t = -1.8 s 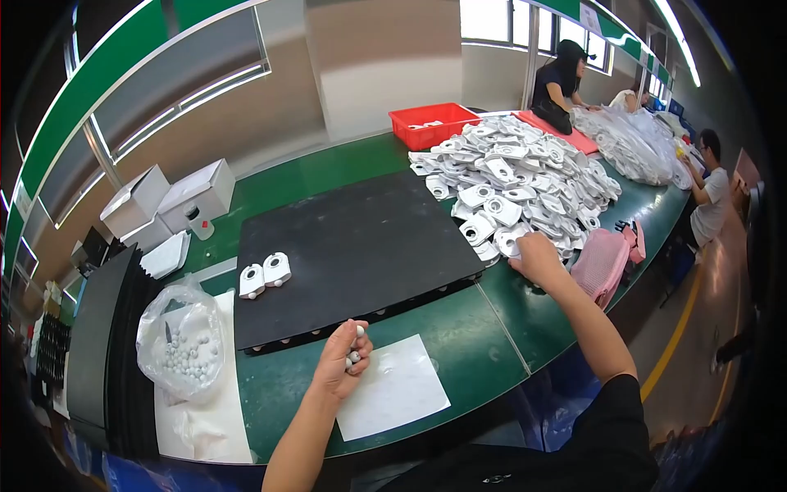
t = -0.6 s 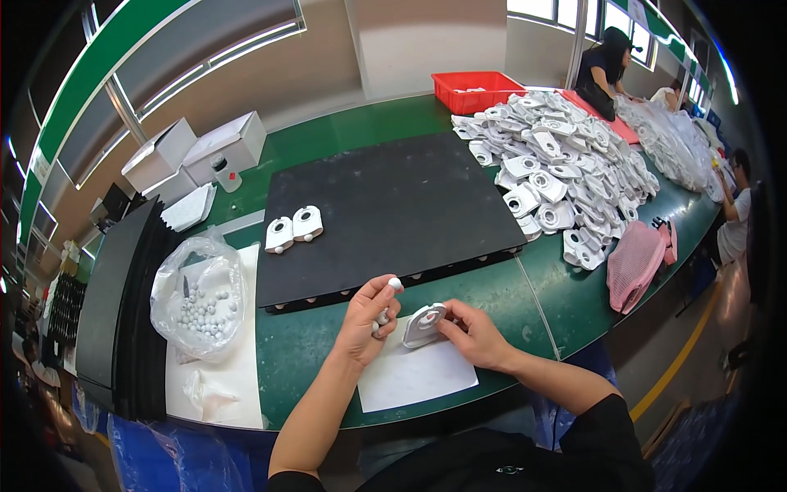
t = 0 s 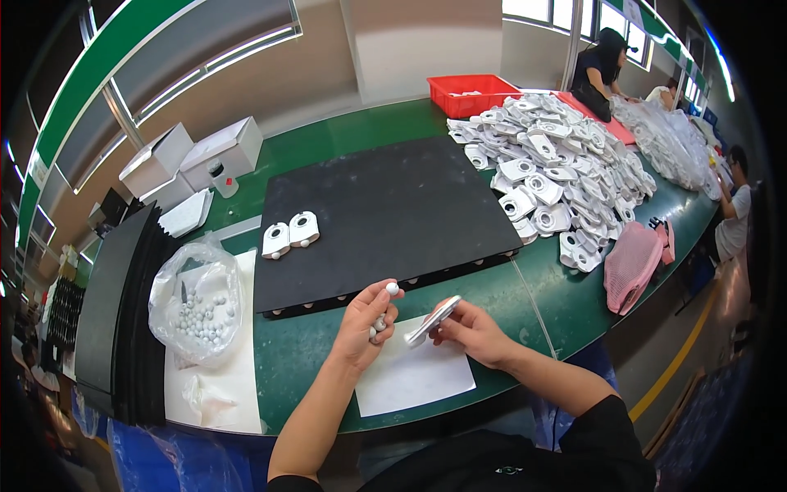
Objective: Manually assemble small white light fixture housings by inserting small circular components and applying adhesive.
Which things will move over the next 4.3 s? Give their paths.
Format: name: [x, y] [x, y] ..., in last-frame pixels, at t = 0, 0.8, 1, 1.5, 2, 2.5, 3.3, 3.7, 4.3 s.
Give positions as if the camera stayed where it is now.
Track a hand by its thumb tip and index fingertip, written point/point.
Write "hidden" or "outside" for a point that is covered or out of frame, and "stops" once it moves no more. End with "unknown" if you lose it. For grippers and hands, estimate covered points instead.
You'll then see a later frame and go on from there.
white plastic housing: [433, 321] [440, 322] [451, 297] [444, 288] [378, 249] [334, 218] [330, 215] [325, 220] [325, 220]
white plastic housing: hidden hidden hidden hidden hidden hidden hidden [496, 186] [519, 208]
left hand: [386, 292]/[394, 283] [397, 300]/[405, 287] [404, 302]/[409, 290] [412, 310]/[413, 298] [380, 289]/[392, 290] [377, 280]/[403, 289] [378, 287]/[392, 295] [394, 311]/[395, 289] [377, 288]/[396, 297]
right hand: [441, 323]/[432, 318] [453, 329]/[452, 325] [454, 302]/[458, 290] [450, 292]/[445, 283] [394, 257]/[386, 242] [336, 213]/[343, 204] [277, 232]/[271, 214] [501, 189]/[479, 179] [541, 216]/[536, 207]

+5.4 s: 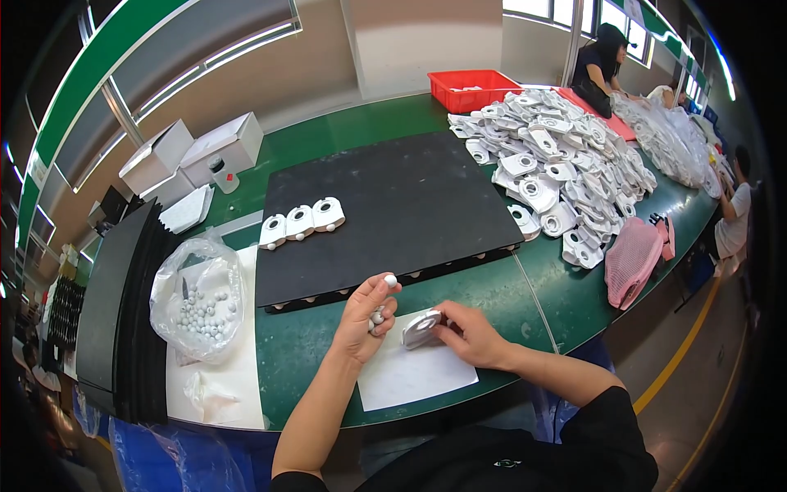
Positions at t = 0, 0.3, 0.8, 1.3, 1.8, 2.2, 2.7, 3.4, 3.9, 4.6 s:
white plastic housing: [422, 328] [428, 320] [453, 309] [447, 292] [447, 278] [446, 285] [372, 220] [361, 204] stops
white plastic housing: [523, 223] [523, 223] [523, 223] [523, 223] [523, 223] [523, 223] [523, 223] [523, 223] [549, 268] [437, 311]
handful of small white balls: [378, 316] [378, 318] [386, 323] [387, 322] [390, 326] [390, 331] [379, 318] [380, 324] [385, 322] [377, 318]
left hand: [384, 283]/[391, 277] [389, 286]/[395, 276] [399, 292]/[403, 294] [395, 289]/[404, 289] [407, 296]/[412, 292] [412, 301]/[411, 305] [368, 275]/[387, 300] [389, 290]/[396, 281] [385, 283]/[400, 297] [389, 285]/[393, 277]
right hand: [439, 331]/[435, 322] [437, 325]/[433, 318] [458, 315]/[462, 301] [454, 296]/[459, 284] [451, 284]/[450, 277] [447, 288]/[447, 281] [387, 223]/[384, 210] [445, 188]/[441, 179] [542, 288]/[561, 269] [453, 320]/[449, 314]

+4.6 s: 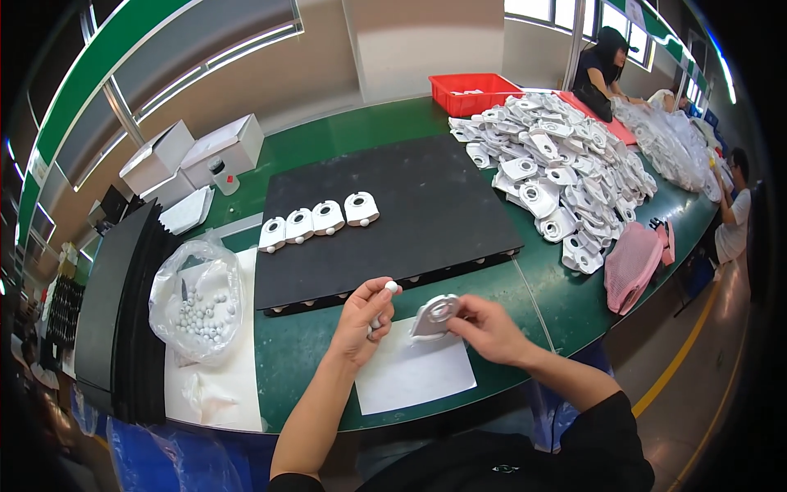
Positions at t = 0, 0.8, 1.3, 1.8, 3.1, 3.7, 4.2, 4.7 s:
white plastic housing: [435, 316] [421, 333] [448, 303] [442, 314] [440, 288] [393, 198] stops
left hand: [388, 290]/[391, 282] [385, 290]/[392, 281] [387, 290]/[397, 290] [393, 293]/[399, 283] [419, 319]/[411, 300] [410, 295]/[405, 286] [370, 270]/[371, 270] [214, 267]/[213, 269]
right hand: [452, 325]/[447, 318] [439, 335]/[436, 327] [450, 312]/[439, 306] [458, 318]/[456, 314] [448, 300]/[439, 286] [405, 191]/[405, 190] [358, 481]/outside [488, 473]/outside

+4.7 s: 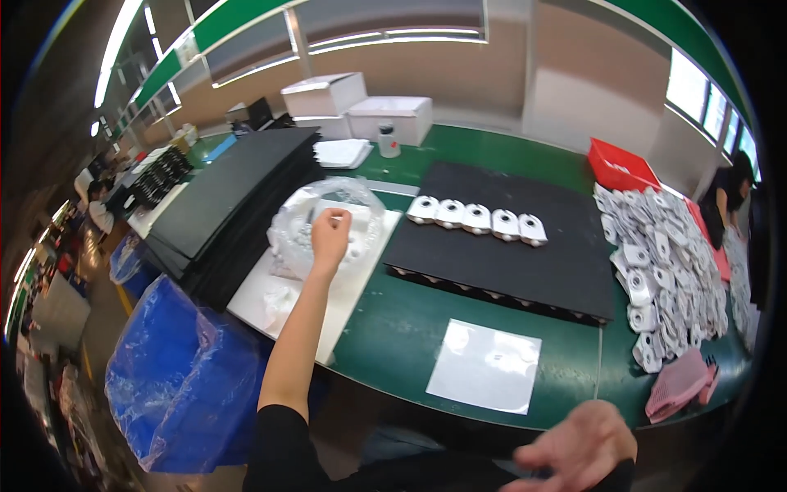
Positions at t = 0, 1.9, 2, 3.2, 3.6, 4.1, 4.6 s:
small glue bottle with blue label: hidden hidden hidden [496, 319] [472, 464] [468, 440] [527, 392]
white glue bottle cap: hidden hidden hidden [474, 290] [456, 439] [442, 422] [448, 320]
left hand: [349, 215]/[345, 216] [362, 126]/[361, 121] [364, 126]/[361, 122] [467, 279]/[470, 270] [461, 445]/[481, 440] [454, 425]/[458, 416] [453, 320]/[455, 312]
right hand: [530, 461]/[522, 472] [585, 410]/[588, 389] [586, 410]/[588, 389] [555, 407]/[567, 387] [481, 450]/[446, 459] [449, 451]/[474, 426] [504, 398]/[532, 382]

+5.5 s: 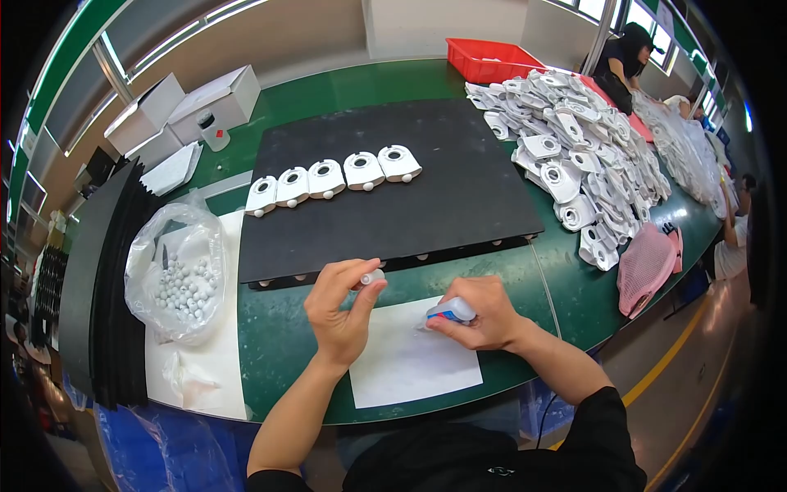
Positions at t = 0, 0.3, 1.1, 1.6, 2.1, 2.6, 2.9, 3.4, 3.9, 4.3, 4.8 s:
small glue bottle with blue label: [450, 314] [451, 312] [444, 280] [443, 309] [417, 340] [128, 356] [139, 348] [134, 359] stops
white glue bottle cap: [371, 278] [374, 277] [372, 267] [399, 288] [382, 343] [175, 352] [119, 344] [115, 356] stops
left hand: [383, 280]/[376, 262] [384, 280]/[377, 261] [357, 265]/[362, 260] [403, 295]/[416, 278] [385, 356]/[389, 336] [120, 352]/[117, 348] [125, 340]/[119, 338] [131, 340]/[102, 342] [217, 272]/[215, 260] [194, 246]/[190, 258] [311, 275]/[317, 254]
right hand: [431, 326]/[454, 310] [433, 323]/[452, 311] [443, 289]/[444, 278] [447, 285]/[436, 322] [445, 338]/[421, 337] [444, 355]/[425, 346] outside outside [518, 365]/[515, 367] [581, 241]/[580, 227] [561, 190]/[567, 177]

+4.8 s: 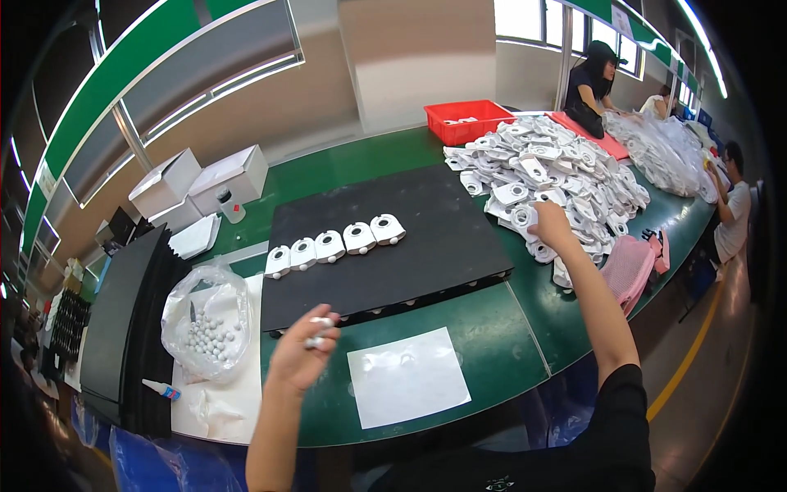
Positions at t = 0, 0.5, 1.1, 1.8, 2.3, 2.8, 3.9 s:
white plastic housing: [525, 219] [457, 307] [417, 355] [452, 316] [451, 316] [451, 318] [415, 226]
handful of small white balls: [316, 335] [378, 323] [377, 331] [390, 339] [388, 340] [391, 342] [379, 331]
left hand: [321, 322]/[325, 307] [371, 300]/[390, 309] [374, 311]/[384, 307] [395, 322]/[400, 311] [416, 341]/[413, 325] [420, 340]/[419, 329] [367, 307]/[390, 309]
right hand: [535, 229]/[539, 216] [472, 311]/[469, 303] [431, 359]/[429, 353] [451, 326]/[445, 316] [451, 322]/[447, 318] [451, 323]/[447, 320] [426, 218]/[430, 213]

